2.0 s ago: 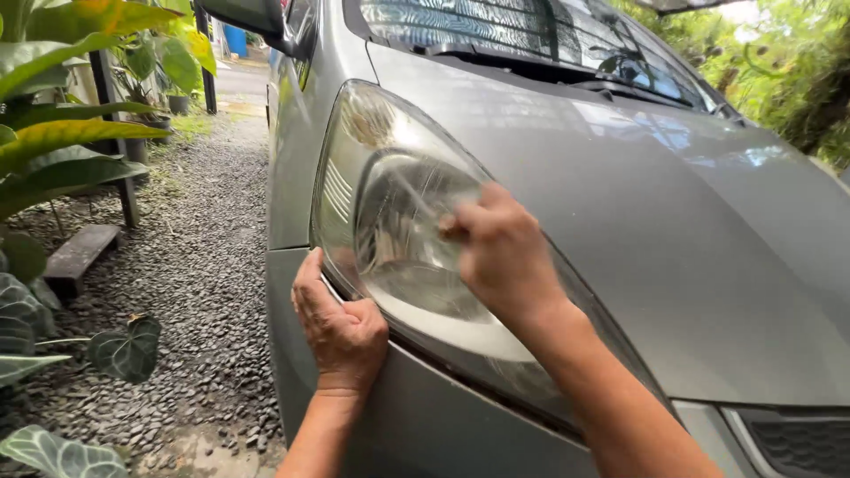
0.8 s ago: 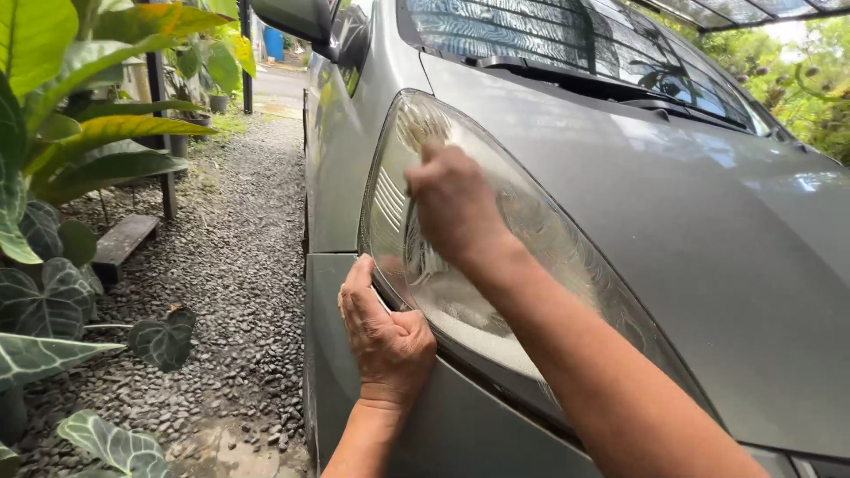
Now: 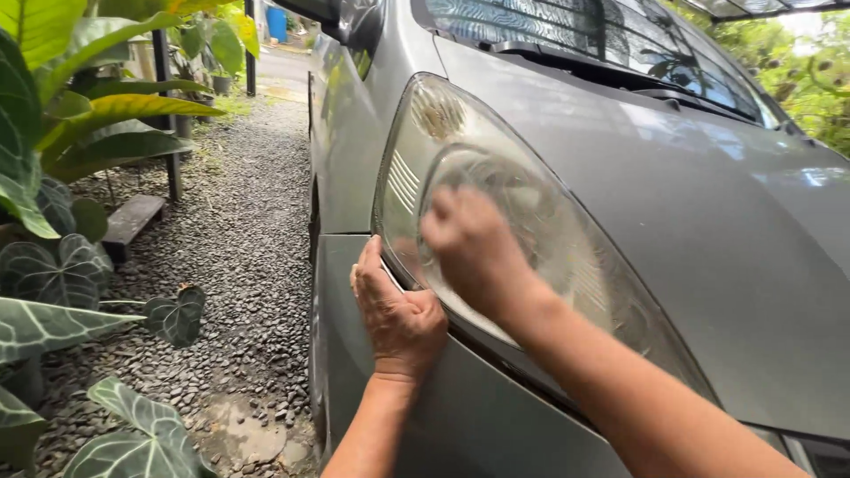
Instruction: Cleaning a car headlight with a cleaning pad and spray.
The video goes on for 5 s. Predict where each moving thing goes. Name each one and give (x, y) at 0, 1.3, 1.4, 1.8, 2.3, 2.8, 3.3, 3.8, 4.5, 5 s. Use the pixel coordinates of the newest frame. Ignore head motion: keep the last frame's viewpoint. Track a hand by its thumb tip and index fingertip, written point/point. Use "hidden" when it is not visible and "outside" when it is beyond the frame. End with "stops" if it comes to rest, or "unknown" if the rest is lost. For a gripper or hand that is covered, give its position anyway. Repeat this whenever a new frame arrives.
small brownish cleaning pad: hidden hidden hidden hidden hidden (499, 268) (484, 286) (468, 304) (573, 308) (574, 342)
left hand: (411, 291)/(374, 240) (395, 296)/(368, 245) (393, 297)/(366, 246) (397, 297)/(372, 245) (397, 297)/(373, 246) (399, 298)/(376, 249) (399, 291)/(369, 245) (399, 291)/(364, 237) (403, 296)/(367, 244) (590, 401)/(615, 356)
right hand: (457, 227)/(454, 225) (476, 329)/(469, 315) (512, 367)/(495, 345) (544, 377)/(526, 348) (566, 425)/(547, 394) (536, 292)/(516, 278) (441, 313)/(432, 287) (480, 311)/(463, 301) (594, 314)/(578, 306) (612, 376)/(643, 338)

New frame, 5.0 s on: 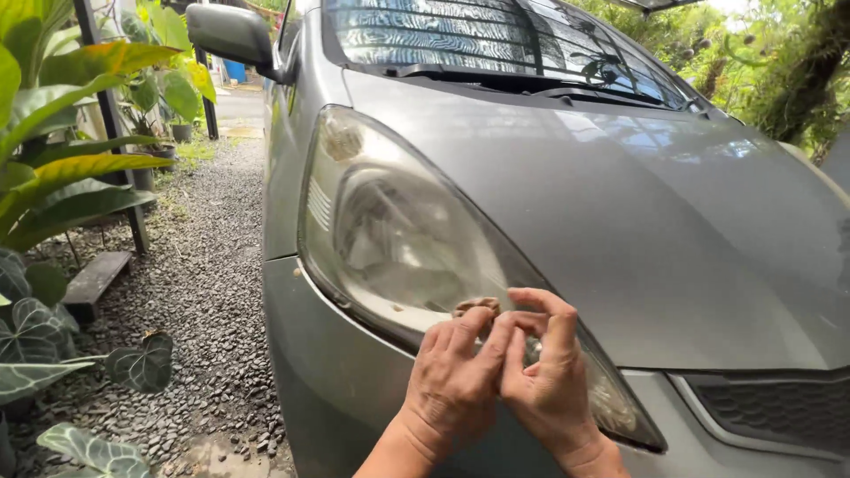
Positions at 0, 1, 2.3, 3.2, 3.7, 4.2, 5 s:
small brownish cleaning pad: (475, 308) hidden (337, 248) (375, 196) (347, 168) hidden hidden
left hand: (493, 355)/(502, 313) (417, 272)/(430, 257) (340, 262)/(342, 260) (355, 192)/(360, 191) (345, 164)/(348, 164) (440, 180)/(447, 179) (518, 261)/(521, 261)
right hand: (513, 332)/(529, 296) (661, 313)/(659, 265) (644, 310)/(645, 268) (635, 305)/(637, 267) (632, 295)/(641, 265) (634, 294)/(638, 257) (701, 312)/(674, 259)

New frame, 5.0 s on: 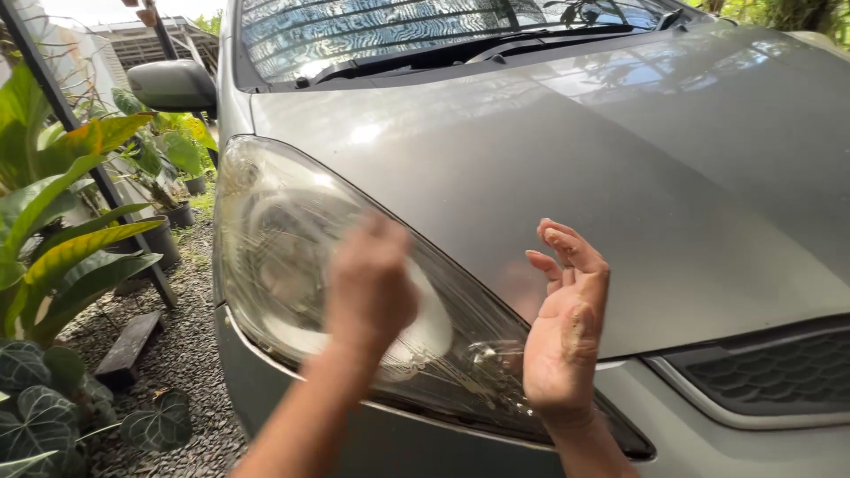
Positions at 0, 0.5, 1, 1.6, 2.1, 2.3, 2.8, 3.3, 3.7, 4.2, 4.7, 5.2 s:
small brownish cleaning pad: hidden hidden hidden hidden (408, 362) (233, 270) (228, 294) (210, 307) hidden hidden hidden hidden
left hand: (413, 270)/(414, 269) (415, 329)/(425, 314) (523, 418)/(531, 402) (496, 414)/(495, 406) (369, 378)/(382, 352) (244, 282)/(249, 285) (240, 308)/(248, 303) (233, 317)/(237, 311) (293, 256)/(303, 247) (334, 240)/(339, 241) (374, 248)/(379, 240) (409, 287)/(417, 278)
right hand: (582, 306)/(564, 236) (575, 299)/(553, 240) (517, 227)/(463, 199) (587, 249)/(503, 204) (467, 300)/(446, 239) (456, 309)/(442, 244) (457, 307)/(446, 248) (455, 301)/(442, 241) (462, 300)/(446, 242) (467, 295)/(450, 237) (486, 284)/(463, 231) (523, 278)/(493, 222)

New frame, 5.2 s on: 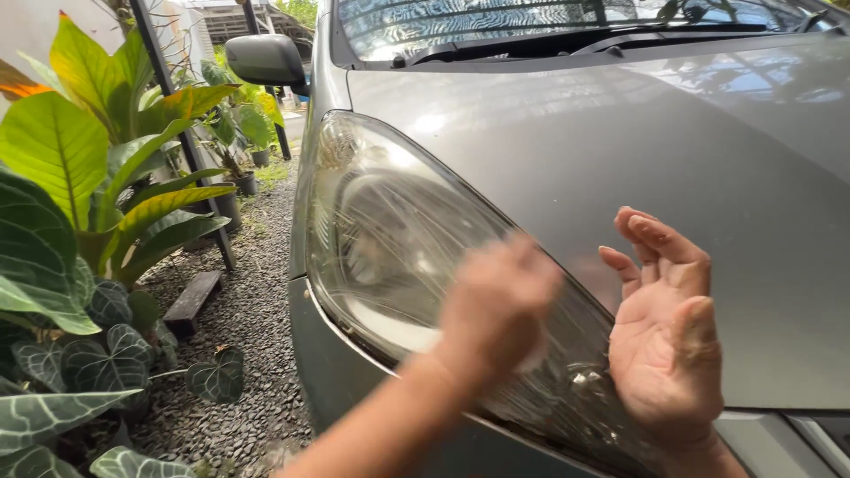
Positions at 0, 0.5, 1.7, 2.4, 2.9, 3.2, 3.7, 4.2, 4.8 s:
small brownish cleaning pad: hidden hidden (307, 247) (306, 261) (310, 289) (523, 386) (634, 413) hidden hidden
left hand: (505, 288)/(516, 280) (404, 202)/(402, 209) (305, 257)/(310, 254) (307, 261)/(309, 261) (312, 289)/(307, 299) (515, 409)/(526, 403) (623, 423)/(639, 415) (702, 473)/(710, 474) (664, 418)/(675, 410)
right hand: (682, 298)/(627, 232) (695, 297)/(634, 232) (641, 309)/(602, 244) (643, 288)/(607, 251) (622, 299)/(590, 240) outside/(724, 231) unknown

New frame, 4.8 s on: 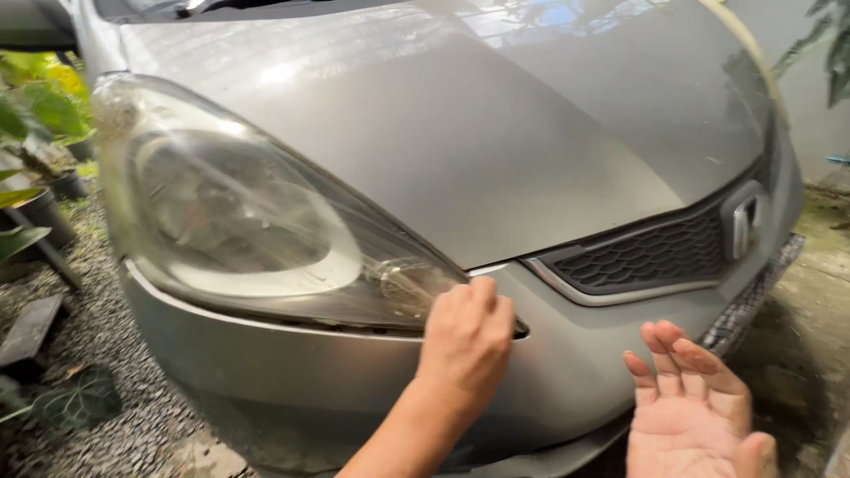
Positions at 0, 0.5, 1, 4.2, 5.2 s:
small brownish cleaning pad: hidden hidden hidden (96, 120) (184, 226)
left hand: (459, 298)/(463, 289) (428, 310)/(433, 303) (334, 323)/(340, 312) (106, 145)/(108, 126) (98, 163)/(103, 158)
right hand: (787, 440)/(690, 350) (759, 437)/(675, 371) (689, 376)/(652, 363) unknown

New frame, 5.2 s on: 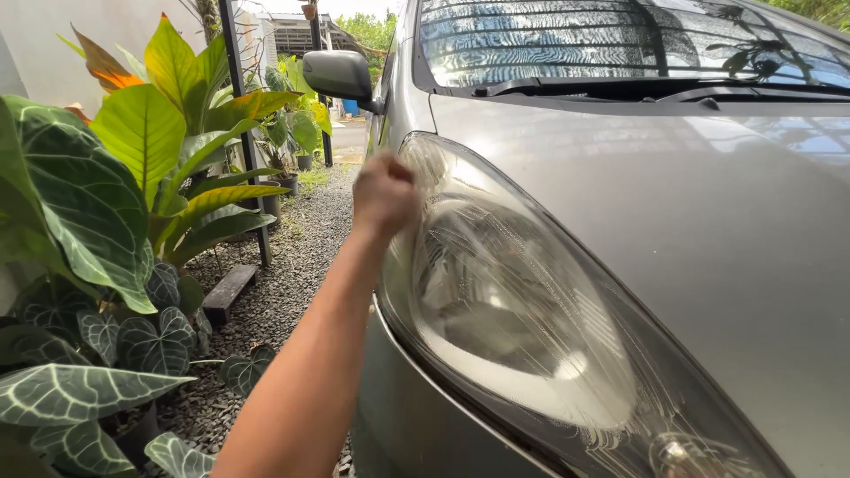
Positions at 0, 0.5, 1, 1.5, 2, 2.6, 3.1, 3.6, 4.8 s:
small brownish cleaning pad: (465, 266) (509, 360) (674, 396) (618, 391) outside (603, 357) (479, 200) (534, 247) (535, 330)
left hand: (400, 181)/(405, 178) (466, 344)/(473, 339) (637, 403)/(652, 398) (499, 362)/(500, 311) (431, 336)/(405, 289) (442, 331)/(413, 290) (449, 337)/(419, 296) (450, 344)/(421, 298) (541, 357)/(558, 338)

